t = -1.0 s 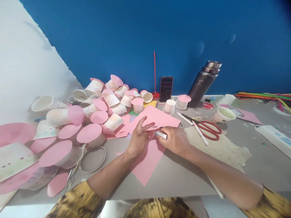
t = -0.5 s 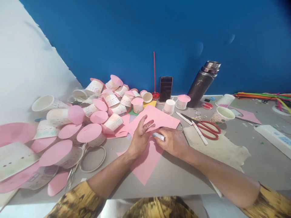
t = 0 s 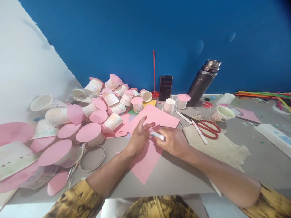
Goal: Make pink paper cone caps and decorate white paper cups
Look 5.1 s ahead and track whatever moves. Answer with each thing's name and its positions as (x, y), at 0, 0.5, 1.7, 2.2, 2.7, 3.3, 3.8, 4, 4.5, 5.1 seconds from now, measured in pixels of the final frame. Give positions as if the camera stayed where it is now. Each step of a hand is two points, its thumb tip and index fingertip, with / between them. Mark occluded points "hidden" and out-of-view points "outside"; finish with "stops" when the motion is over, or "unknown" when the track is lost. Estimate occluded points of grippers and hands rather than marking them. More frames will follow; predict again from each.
white and blue glue tube: (158, 136) (157, 128) (160, 129) (160, 130) (161, 129) (160, 130) (159, 130) (163, 128) (161, 132) (158, 137)
pink paper circle: (151, 133) (155, 127) (155, 133) (154, 134) (149, 129) (154, 134) (153, 132) (151, 130) (150, 129) (149, 132)
left hand: (151, 134)/(146, 117) (156, 130)/(159, 131) (152, 130)/(155, 135) (152, 131)/(155, 134) (147, 129)/(147, 118) (155, 131)/(157, 134) (152, 126)/(156, 129) (148, 124)/(152, 123) (147, 135)/(149, 121) (146, 134)/(146, 117)
right hand: (156, 136)/(158, 138) (157, 126)/(160, 136) (158, 128)/(159, 134) (157, 129)/(158, 135) (157, 129)/(161, 136) (156, 130)/(160, 135) (157, 129)/(162, 133) (161, 127)/(164, 131) (159, 132)/(162, 135) (156, 137)/(161, 140)

